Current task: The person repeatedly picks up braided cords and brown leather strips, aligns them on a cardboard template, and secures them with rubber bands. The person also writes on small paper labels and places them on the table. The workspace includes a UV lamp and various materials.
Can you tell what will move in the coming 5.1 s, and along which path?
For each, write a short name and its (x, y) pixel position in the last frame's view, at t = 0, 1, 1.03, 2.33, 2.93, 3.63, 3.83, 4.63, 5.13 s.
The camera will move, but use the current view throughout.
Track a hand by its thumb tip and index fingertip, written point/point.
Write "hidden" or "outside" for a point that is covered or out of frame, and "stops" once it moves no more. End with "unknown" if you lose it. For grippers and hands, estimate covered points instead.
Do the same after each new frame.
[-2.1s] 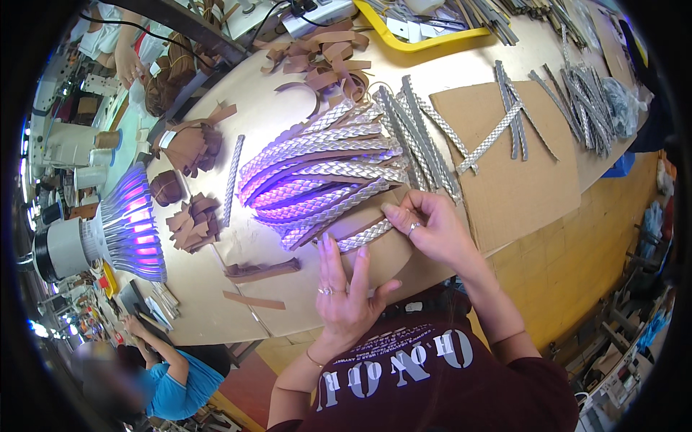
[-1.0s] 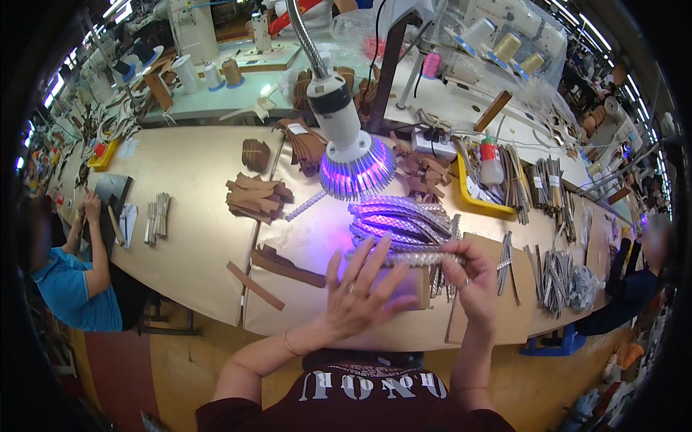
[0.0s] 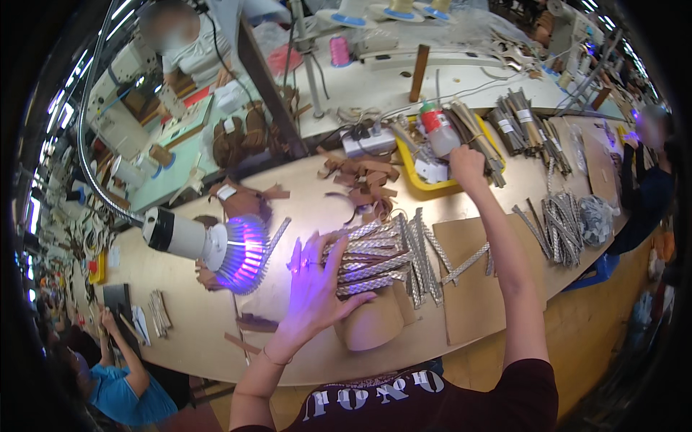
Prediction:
green pen with white scrap attached: hidden hidden hidden hidden (247, 379) (513, 309) (503, 310) (505, 311) (510, 309)
small white paper label: hidden hidden hidden (481, 268) (478, 300) (475, 296) (471, 298) hidden hidden
left hand: (373, 296)/(343, 236) (371, 326)/(366, 302) (358, 324)/(351, 304) (148, 316)/(144, 315) (258, 387)/(247, 383) (457, 321)/(462, 296) (457, 323)/(463, 300) unknown
right hand: (456, 157)/(458, 158) (456, 173)/(448, 164) (457, 174)/(447, 164) (476, 277)/(485, 263) (453, 350)/(459, 312) (488, 293)/(489, 298) (478, 286)/(485, 296) (480, 297)/(487, 300) (484, 294)/(492, 299)

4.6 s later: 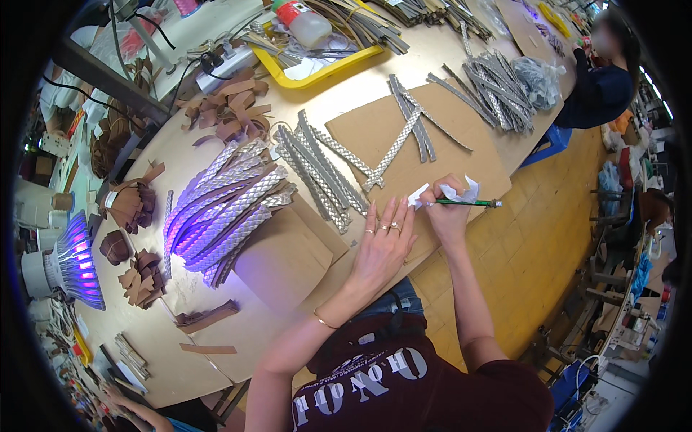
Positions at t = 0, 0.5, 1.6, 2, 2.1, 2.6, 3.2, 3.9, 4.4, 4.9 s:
green pen with white scrap attached: (463, 202) (468, 197) (468, 189) (394, 84) (346, 52) (307, 41) (426, 183) (474, 213) (467, 226) (465, 230)
small white paper label: hidden hidden (418, 199) (367, 264) (345, 278) (327, 285) (319, 291) stops
right hand: (424, 193)/(434, 195) (427, 189)/(440, 192) (431, 186)/(442, 183) (391, 96)/(389, 86) (347, 73)/(354, 61) (310, 73)/(322, 57) (415, 214)/(426, 190) (430, 206)/(441, 213) (424, 212)/(436, 221) (426, 214)/(438, 223)

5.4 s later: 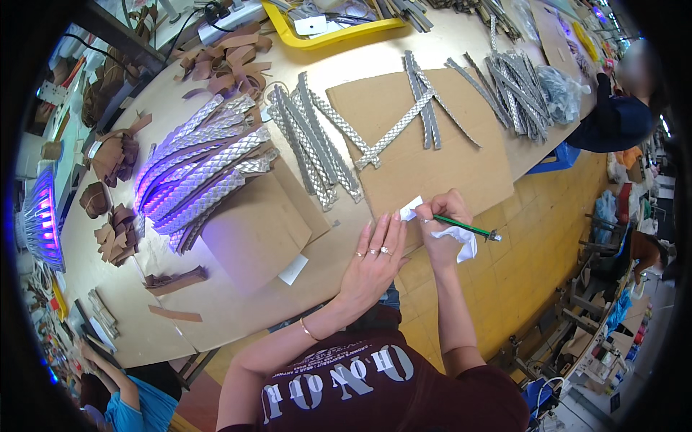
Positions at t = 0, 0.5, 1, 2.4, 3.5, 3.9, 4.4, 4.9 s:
green pen with white scrap attached: (460, 225) (461, 222) (477, 199) (428, 124) (466, 225) (458, 228) (465, 227) (464, 224)
small white paper label: (411, 208) (410, 209) (369, 243) (321, 254) stops
small white paper label: hidden hidden hidden (411, 141) (412, 202) stops
left hand: (402, 261)/(401, 223) (404, 260)/(401, 224) (370, 280)/(362, 253) (379, 295)/(378, 267) (410, 253)/(400, 214) stops
right hand: (422, 204)/(434, 213) (425, 200)/(434, 209) (448, 182)/(459, 186) (424, 137)/(429, 133) (427, 201)/(441, 209) (425, 202)/(435, 214) (428, 200)/(438, 215) (431, 199)/(439, 210)

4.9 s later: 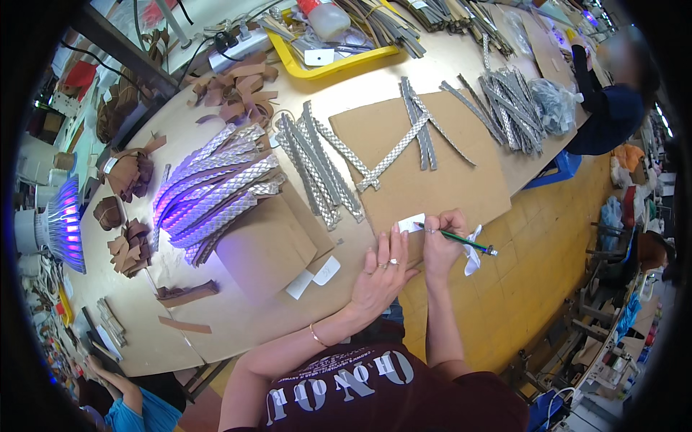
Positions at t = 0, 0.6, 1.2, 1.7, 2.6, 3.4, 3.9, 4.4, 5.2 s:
green pen with white scrap attached: (462, 240) (385, 76) (360, 107) (360, 107) (328, 272) (266, 279) (131, 360) (123, 350) (116, 354)
small white paper label: (411, 224) (422, 254) (377, 244) hidden hidden hidden hidden (339, 86) (339, 86)
left hand: (409, 269)/(401, 233) (409, 270)/(407, 256) (364, 275)/(365, 264) (319, 298)/(304, 284) (318, 294)/(313, 281) (254, 336)/(200, 309) (124, 358)/(123, 358) (125, 357)/(120, 364) (216, 306)/(185, 299)
right hand: (430, 218)/(438, 227) (381, 108)/(391, 86) (379, 237)/(370, 232) (377, 84)/(383, 75) (359, 266)/(350, 255) (319, 260)/(278, 241) outside (314, 385)/(294, 361) (313, 305)/(309, 280)

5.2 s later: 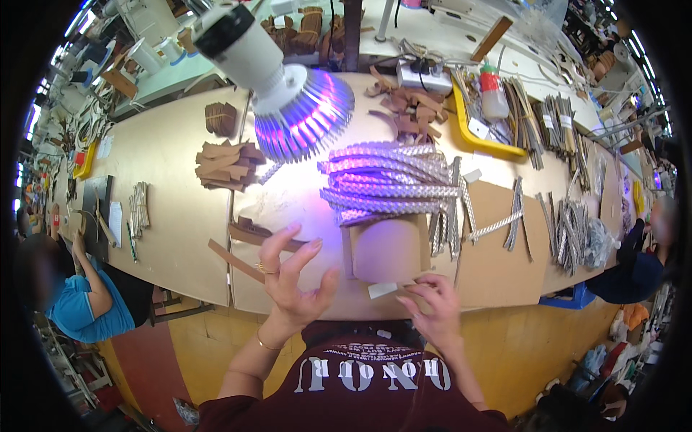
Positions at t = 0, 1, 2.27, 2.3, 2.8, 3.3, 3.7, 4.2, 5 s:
bundle of silver braided strips: (387, 181) (386, 191) (313, 201) (314, 204) (326, 215) (352, 228) (392, 222) (380, 225) (381, 229)
yellow rubber band: hidden hidden hidden hidden hidden (514, 137) (446, 164) (450, 198) (440, 204)
left hand: (334, 266)/(314, 246) (431, 213)/(423, 186) (285, 173)/(296, 155) (285, 177)/(295, 158) (300, 184)/(316, 163) (333, 203)/(353, 185) (390, 207)/(406, 191) (398, 236)/(413, 207) (387, 254)/(431, 230)
right hand: (397, 304)/(410, 283) (417, 222)/(393, 148) (506, 128)/(506, 130) (506, 132)/(507, 133) (502, 140)/(504, 141) (511, 128)/(509, 130) (462, 156)/(440, 155) (440, 204)/(432, 146) (417, 197)/(381, 168)

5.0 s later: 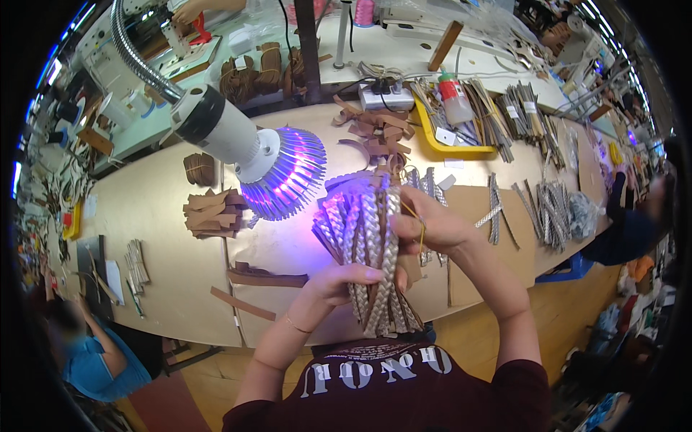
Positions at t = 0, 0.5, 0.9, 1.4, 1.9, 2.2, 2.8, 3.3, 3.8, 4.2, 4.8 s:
bundle of silver braided strips: (369, 257) (356, 255) (361, 256) (364, 255) (360, 246) (379, 247) (382, 320) (299, 280) (314, 298) stops
yellow rubber band: (417, 225) (421, 212) (416, 230) (422, 238) (423, 235) (436, 230) (369, 292) (300, 280) (316, 292) (325, 295) (328, 294)
left hand: (379, 277)/(414, 247) (347, 266)/(384, 227) (362, 272)/(386, 231) (378, 283)/(387, 227) (385, 278)/(399, 226) (405, 292)/(415, 255) (427, 332)/(435, 287) (311, 294)/(327, 245) (300, 304)/(333, 270) (315, 308)/(342, 278) (313, 298)/(342, 278)
right hand: (395, 225)/(359, 200) (386, 236)/(367, 179) (370, 262)/(379, 199) (376, 261)/(388, 205) (413, 254)/(370, 198) (422, 267)/(375, 194) (406, 336)/(352, 291) (441, 307)/(452, 293) (392, 313)/(397, 299) (397, 305)/(394, 291) (392, 322)/(390, 311)

